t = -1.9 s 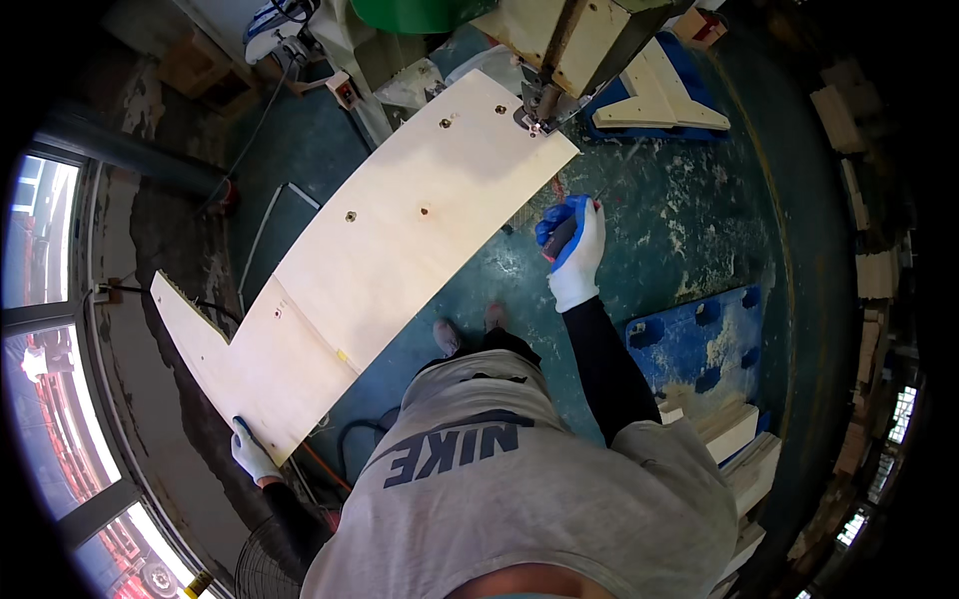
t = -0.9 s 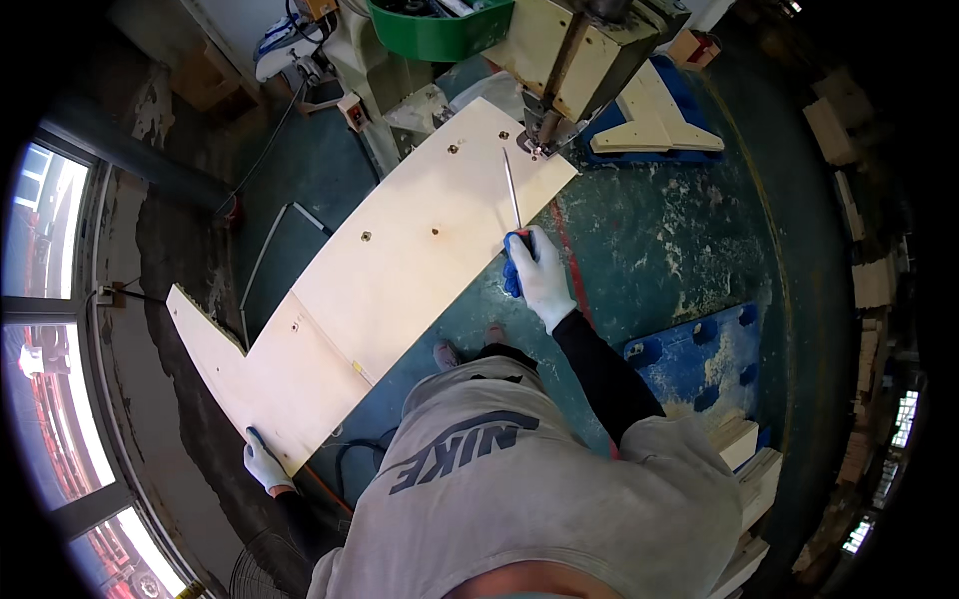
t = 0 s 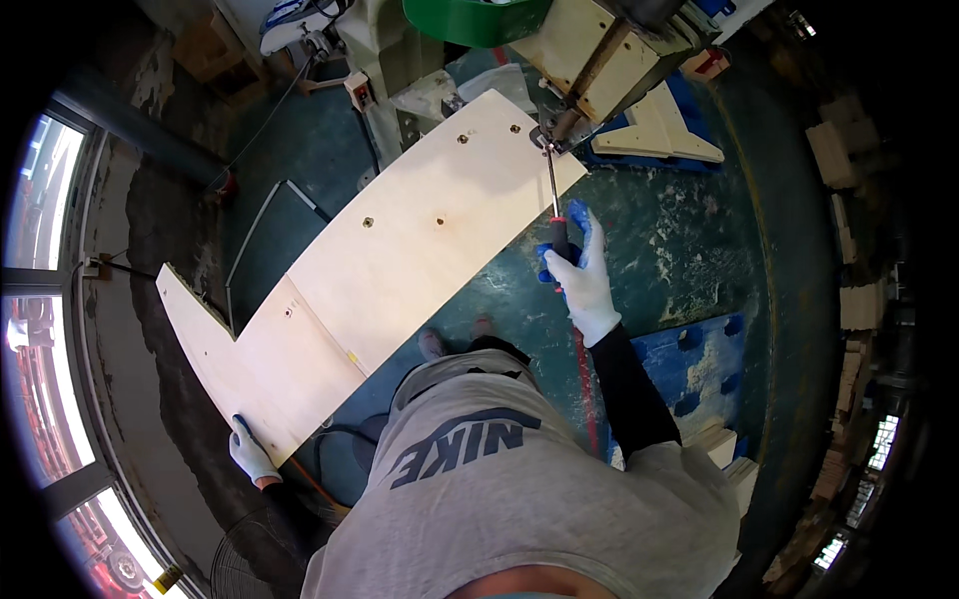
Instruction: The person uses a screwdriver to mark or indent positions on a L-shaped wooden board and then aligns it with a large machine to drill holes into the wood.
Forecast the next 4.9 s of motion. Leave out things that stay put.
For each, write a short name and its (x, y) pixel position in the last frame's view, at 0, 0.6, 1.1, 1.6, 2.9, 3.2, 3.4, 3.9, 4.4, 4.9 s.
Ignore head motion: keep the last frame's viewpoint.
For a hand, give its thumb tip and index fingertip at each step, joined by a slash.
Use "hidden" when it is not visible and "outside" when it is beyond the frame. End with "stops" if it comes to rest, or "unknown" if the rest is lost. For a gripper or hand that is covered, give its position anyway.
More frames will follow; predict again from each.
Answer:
black and red screwdriver: (557, 219) (625, 168) (580, 148) (524, 200) (556, 240) (554, 231) (554, 233) (590, 207) (662, 238) (778, 48)
right hand: (551, 250)/(576, 207) (627, 167)/(641, 150) (553, 152)/(569, 138) (503, 209)/(516, 192) (532, 264)/(556, 246) (531, 241)/(553, 223) (531, 245)/(552, 227) (597, 233)/(599, 222) (651, 226)/(654, 224) (834, 118)/(835, 90)

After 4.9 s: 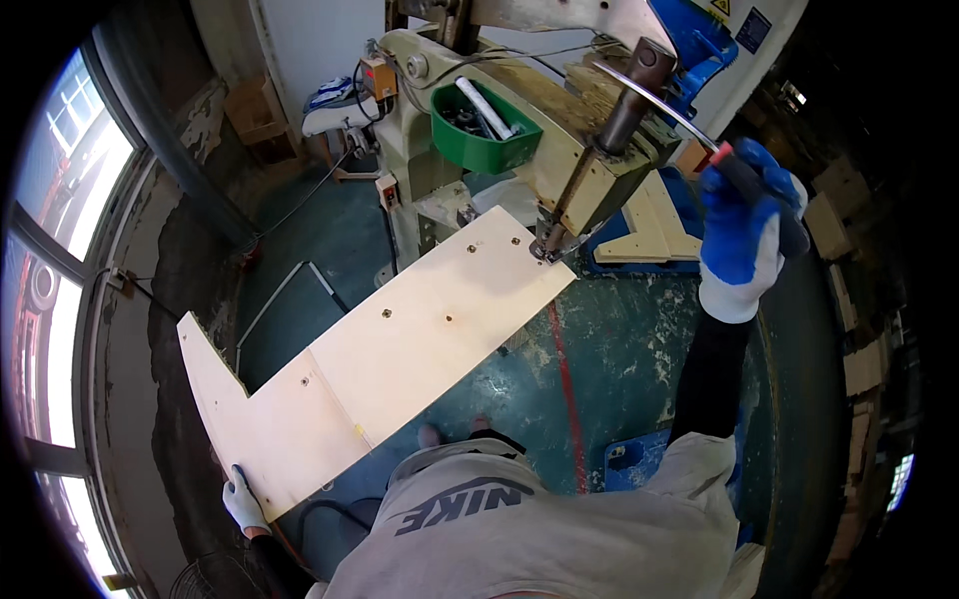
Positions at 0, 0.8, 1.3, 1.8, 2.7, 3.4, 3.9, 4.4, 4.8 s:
black and red screwdriver: (719, 153) (462, 115) (462, 115) (462, 115) (462, 115) hidden hidden hidden hidden
L-shaped plywood board with metal inserts: (390, 352) (398, 354) (379, 364) (376, 357) (432, 394) (691, 339) (770, 244) (705, 184) (643, 204)
left hand: (233, 467)/(245, 489) (234, 465)/(247, 485) (218, 469)/(232, 488) (202, 447)/(215, 469) (227, 468)/(238, 492) (607, 377)/(600, 389) (720, 244)/(706, 245) (695, 187)/(685, 189) (648, 213)/(640, 213)
right hand: (768, 202)/(768, 175) (491, 148)/(495, 85) (516, 312)/(513, 312) (515, 316)/(512, 318) (582, 370)/(575, 361) (695, 358)/(700, 350) (775, 263)/(775, 257) (727, 193)/(723, 189) (670, 223)/(667, 225)

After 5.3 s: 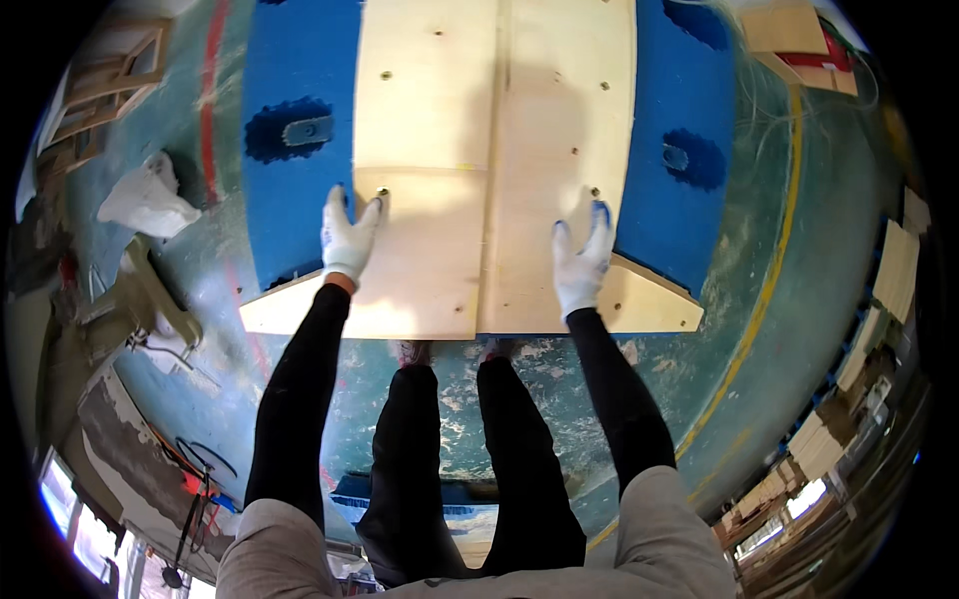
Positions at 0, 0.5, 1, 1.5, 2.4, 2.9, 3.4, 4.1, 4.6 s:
L-shaped plywood board with metal inserts: (424, 150) (434, 146) (433, 140) (436, 141) (438, 139) (437, 143) (445, 140) (300, 302) (300, 302)
L-shaped plywood board with metal inserts: (557, 150) (557, 159) (556, 152) (563, 153) (568, 146) (567, 145) (570, 144) (352, 350) hidden
left hand: (375, 202)/(336, 187) (393, 169)/(357, 149) (401, 142)/(360, 123) (412, 142)/(366, 127) (560, 215)/(559, 167) (385, 113)/(363, 103) (389, 103)/(369, 91) (381, 568)/(386, 560) (431, 585)/(441, 579)
right hand: (562, 224)/(598, 205) (601, 179)/(627, 171) (599, 149)/(627, 141) (610, 146)/(635, 141) (630, 149)/(647, 147) (624, 120)/(630, 111) (616, 128)/(632, 114) (495, 446)/(493, 423) (320, 549)/(322, 534)

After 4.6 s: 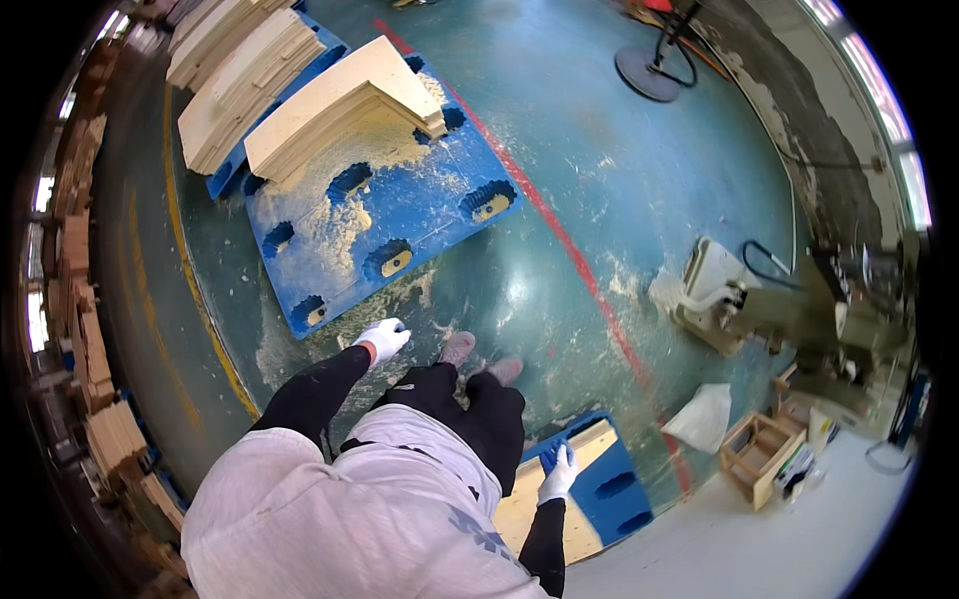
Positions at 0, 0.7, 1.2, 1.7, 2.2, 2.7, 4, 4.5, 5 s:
plain L-shaped plywood board: (337, 87) (351, 79) (349, 80) (488, 102) (694, 119) (708, 234) (720, 354) (508, 549) (535, 383)
left hand: (409, 334)/(400, 336) (447, 111)/(411, 110) (427, 146)/(386, 138) (542, 241)/(491, 209) (561, 243)/(549, 232) (579, 201)/(573, 189) (736, 326)/(739, 328) (838, 306)/(818, 360) (768, 236)/(768, 253)
right hand: (564, 447)/(562, 440) (584, 294)/(580, 299) (547, 220)/(542, 228) (519, 169)/(515, 167) (703, 220)/(700, 212) (710, 305)/(715, 295) (635, 302)/(630, 355) (629, 439)/(610, 454) (625, 360)/(605, 377)

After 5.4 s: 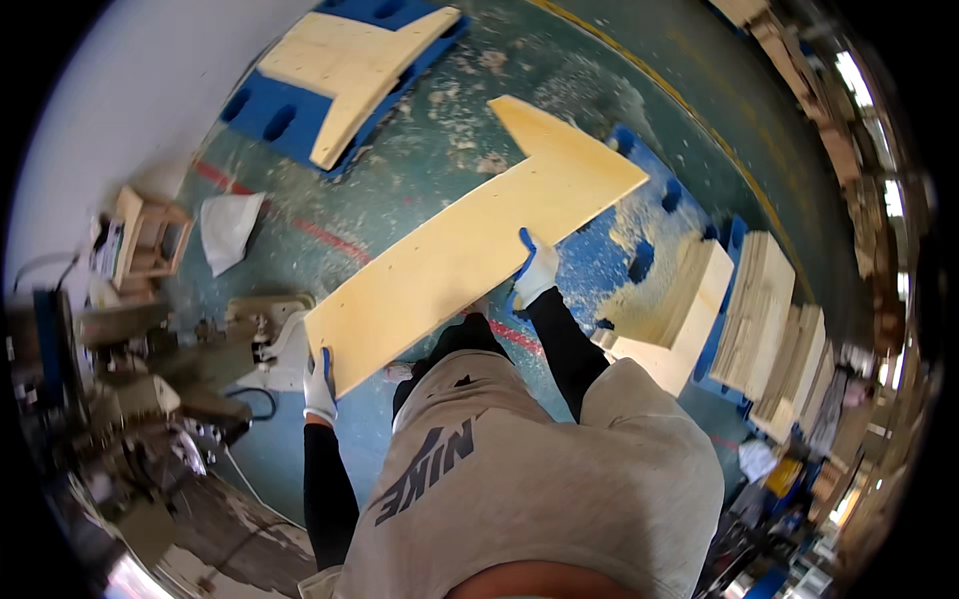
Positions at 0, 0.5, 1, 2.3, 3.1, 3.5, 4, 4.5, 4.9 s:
L-shaped plywood board with metal inserts: (330, 67) (330, 67) (330, 67) (333, 70) (440, 121) (390, 178) (290, 276) (270, 276) (264, 266)
plain L-shaped plywood board: (487, 240) (576, 239) (620, 302) (569, 214) stops
left hand: (322, 351)/(325, 345) (546, 252)/(531, 248) (424, 243)/(413, 244) (326, 102)/(314, 96) (341, 178)/(323, 178) (314, 346)/(292, 353) (309, 499)/(307, 482) (233, 497)/(231, 480) (220, 483)/(220, 467)
right hand: (528, 227)/(526, 217) (570, 257)/(566, 249) (677, 347)/(686, 346) (482, 147)/(481, 153) (468, 100)/(458, 116) (384, 140)/(383, 144) (284, 255)/(279, 245) (259, 260)/(260, 250) (251, 255)/(255, 241)

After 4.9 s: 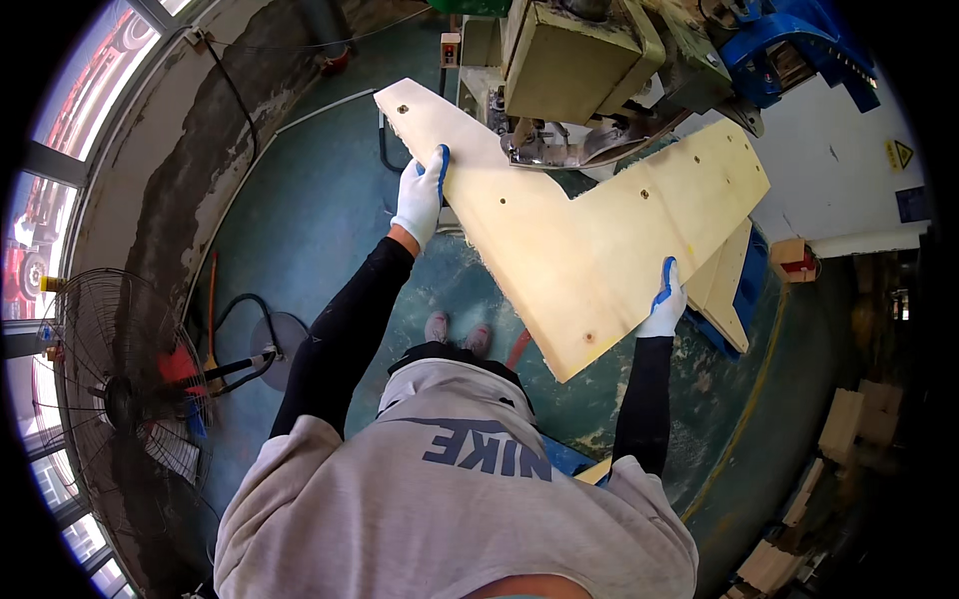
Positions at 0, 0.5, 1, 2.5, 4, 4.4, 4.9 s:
L-shaped plywood board with metal inserts: (629, 244) (628, 212) (615, 211) (608, 206) (581, 275) stops
left hand: (442, 150)/(451, 151) (456, 113)/(464, 122) (443, 106)/(448, 120) (466, 107)/(466, 126) (461, 223)/(454, 205) stops
right hand: (672, 262)/(669, 257) (671, 236)/(664, 232) (664, 246)/(661, 239) (681, 253)/(671, 243) (617, 354)/(601, 335) (616, 352)/(601, 336) (620, 346)/(606, 327)

